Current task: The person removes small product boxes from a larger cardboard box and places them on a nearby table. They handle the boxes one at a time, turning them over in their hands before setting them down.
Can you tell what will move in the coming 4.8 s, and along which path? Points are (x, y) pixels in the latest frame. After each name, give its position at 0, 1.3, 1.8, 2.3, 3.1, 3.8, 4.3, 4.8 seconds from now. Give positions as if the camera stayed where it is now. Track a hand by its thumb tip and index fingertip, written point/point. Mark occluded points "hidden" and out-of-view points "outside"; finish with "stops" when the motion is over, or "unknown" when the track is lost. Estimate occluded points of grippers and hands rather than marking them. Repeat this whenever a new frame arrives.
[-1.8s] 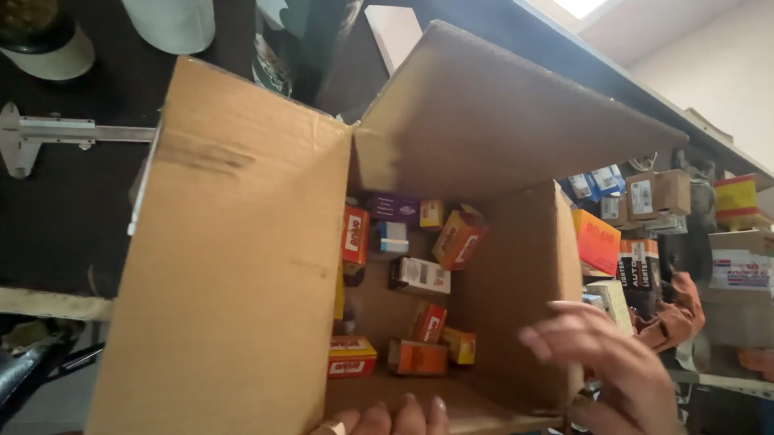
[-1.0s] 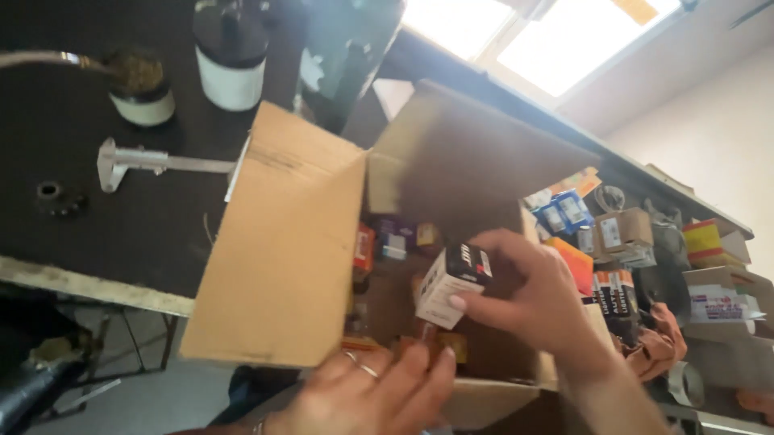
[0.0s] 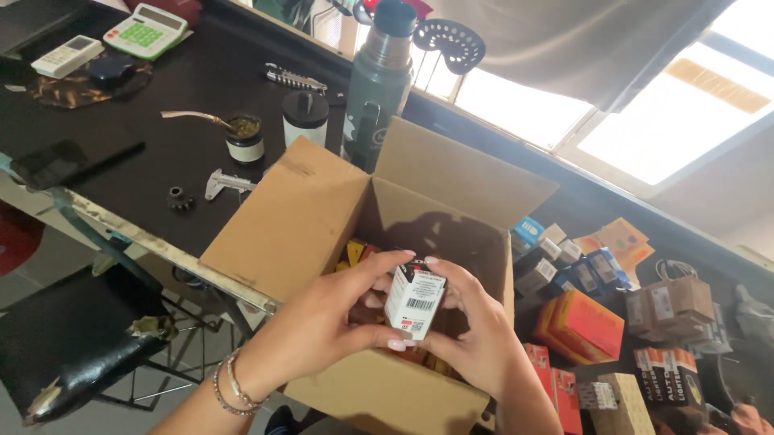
left hand: (404, 340)/(413, 257) (402, 338)/(411, 255) (401, 340)/(410, 255) (399, 340)/(410, 252) (394, 341)/(407, 252) (393, 341)/(409, 256) (385, 314)/(415, 283) (381, 304)/(414, 283)
right hand: (410, 333)/(429, 263) (414, 332)/(428, 264) (414, 332)/(425, 264) (411, 332)/(427, 264) (403, 356)/(431, 254) (415, 328)/(429, 264) (418, 327)/(431, 295) (422, 324)/(431, 312)

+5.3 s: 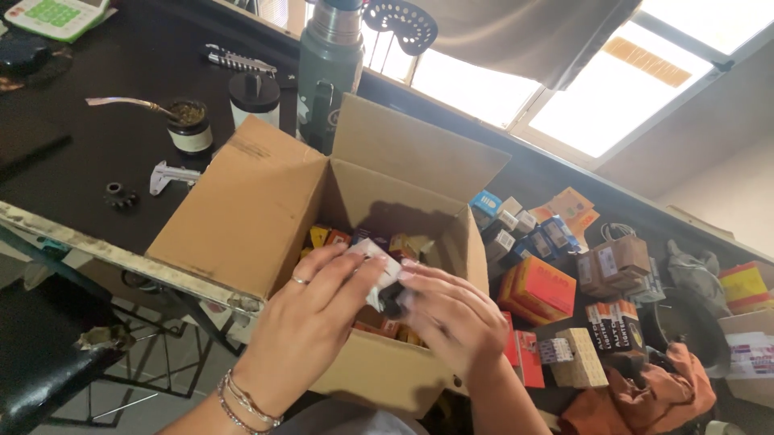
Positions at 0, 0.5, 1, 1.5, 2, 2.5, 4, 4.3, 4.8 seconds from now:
small white and black product box: (380, 275) (373, 277) (378, 286) (384, 278) (380, 276) (380, 281) (385, 286) (384, 287) (386, 293)
left hand: (344, 294)/(379, 263) (325, 299)/(388, 276) (339, 302)/(360, 297) (324, 308)/(378, 279) (334, 305)/(387, 278) (335, 307)/(387, 286) (344, 301)/(400, 291) (360, 305)/(402, 296) (368, 312)/(385, 311)
right hand: (402, 304)/(407, 300) (390, 316)/(407, 318) (410, 304)/(412, 319) (402, 301)/(411, 301) (403, 309)/(414, 295) (416, 303)/(415, 310) (404, 324)/(424, 306) (405, 329)/(412, 317) (418, 318)/(421, 302)

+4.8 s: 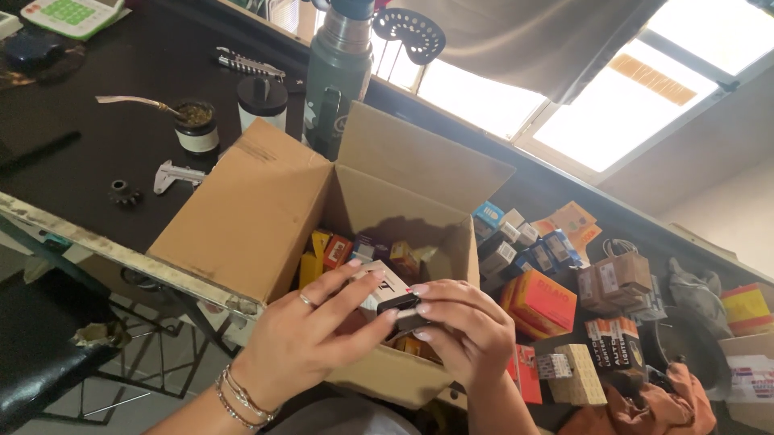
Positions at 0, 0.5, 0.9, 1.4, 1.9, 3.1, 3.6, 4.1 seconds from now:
small white and black product box: (389, 298) (389, 299) (388, 301) (391, 301) (364, 298) (660, 357) (645, 339) (646, 339)
left hand: (371, 317)/(388, 317) (380, 321)/(398, 321) (390, 332)/(407, 327) (394, 327)/(412, 327) (318, 327)/(342, 280) (294, 343)/(312, 307) (331, 306)/(321, 306) (376, 364)/(346, 347)
right hand: (421, 326)/(424, 309) (425, 320)/(425, 310) (424, 331)/(424, 321) (420, 323)/(424, 316) (394, 346)/(399, 296) (659, 376)/(678, 367) (647, 373)/(652, 343) outside/(477, 382)

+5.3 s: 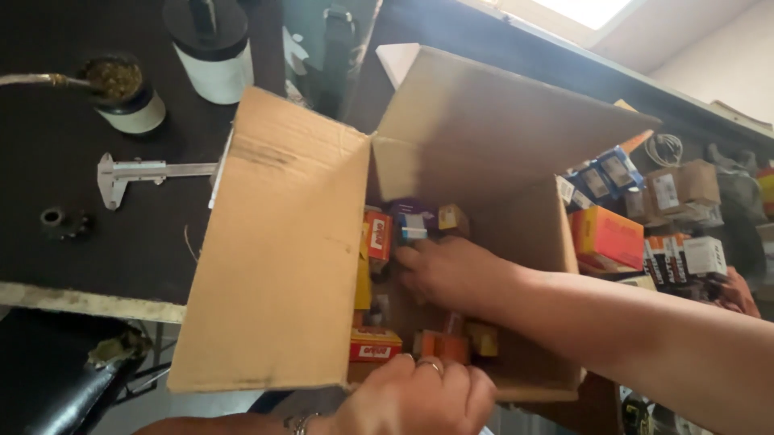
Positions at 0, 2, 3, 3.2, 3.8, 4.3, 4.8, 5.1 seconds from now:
small yellow and red product box: hidden outside (605, 316) stops
small yellow and red product box: (376, 239) (376, 239) (376, 239) (376, 239) (379, 260) (560, 359) (556, 343) (559, 350)
left hand: (466, 384)/(467, 380) (424, 420)/(470, 424) (516, 418)/(516, 386) (534, 426)/(522, 399) (528, 432)/(515, 405) (543, 414)/(545, 387) (543, 385)/(565, 359) (546, 390)/(563, 358)
right hand: (415, 290)/(421, 284) outside/(627, 404) (599, 353)/(613, 282) (636, 364)/(632, 318) (378, 263)/(375, 230) (622, 414)/(542, 292) (591, 416)/(536, 281) (607, 428)/(534, 288)

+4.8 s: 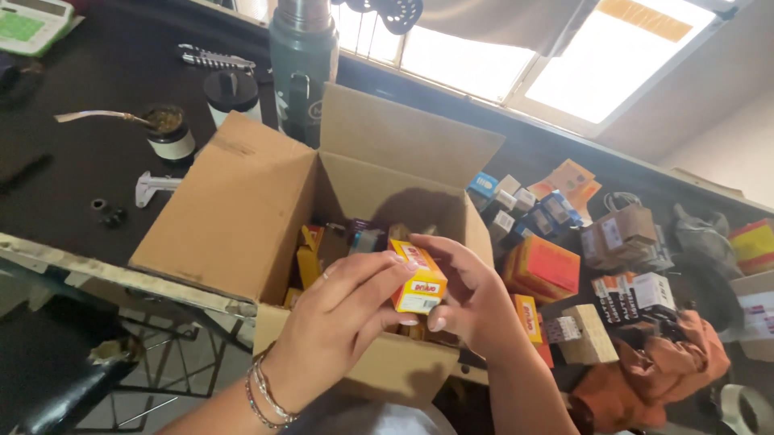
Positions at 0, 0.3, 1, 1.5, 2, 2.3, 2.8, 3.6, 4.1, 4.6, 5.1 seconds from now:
small yellow and red product box: (416, 277) (415, 278) (416, 280) (416, 280) (417, 278) (414, 276) (409, 283) (403, 289) (450, 320) (502, 384) hidden
left hand: (402, 306)/(405, 272) (401, 308)/(405, 273) (412, 316)/(406, 273) (411, 316)/(405, 274) (411, 315)/(406, 272) (400, 308)/(400, 266) (419, 330)/(388, 270) (385, 309)/(397, 283) (389, 334)/(390, 267) (391, 314)/(394, 297) (397, 312)/(395, 302)
right hand: (427, 322)/(416, 241) (427, 319)/(410, 243) (423, 324)/(412, 246) (424, 323)/(412, 247) (424, 320)/(414, 244) (405, 342)/(417, 243) (407, 309)/(415, 252) (386, 308)/(405, 263) (427, 336)/(457, 285) (480, 378)/(507, 372) (440, 364)/(450, 352)

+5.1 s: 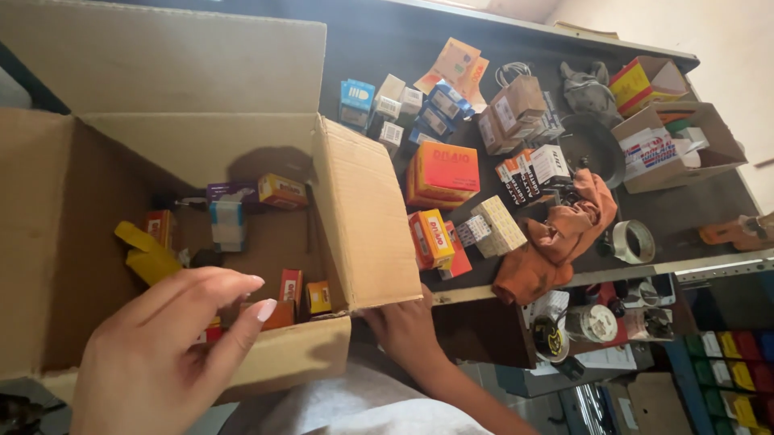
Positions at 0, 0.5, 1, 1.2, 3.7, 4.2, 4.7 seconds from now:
small yellow and red product box: (433, 238) (429, 234) (547, 267) (568, 270) (673, 316) (666, 317) (555, 280)
left hand: (257, 304)/(255, 291) (258, 301)/(256, 289) (249, 305)/(246, 282) (227, 311)/(225, 283) unknown
right hand: (364, 306)/(370, 291) (420, 257)/(437, 213) (579, 252)/(548, 228) (592, 252)/(565, 232) (741, 342)/(722, 326) (732, 341)/(712, 332) (596, 277)/(598, 267)

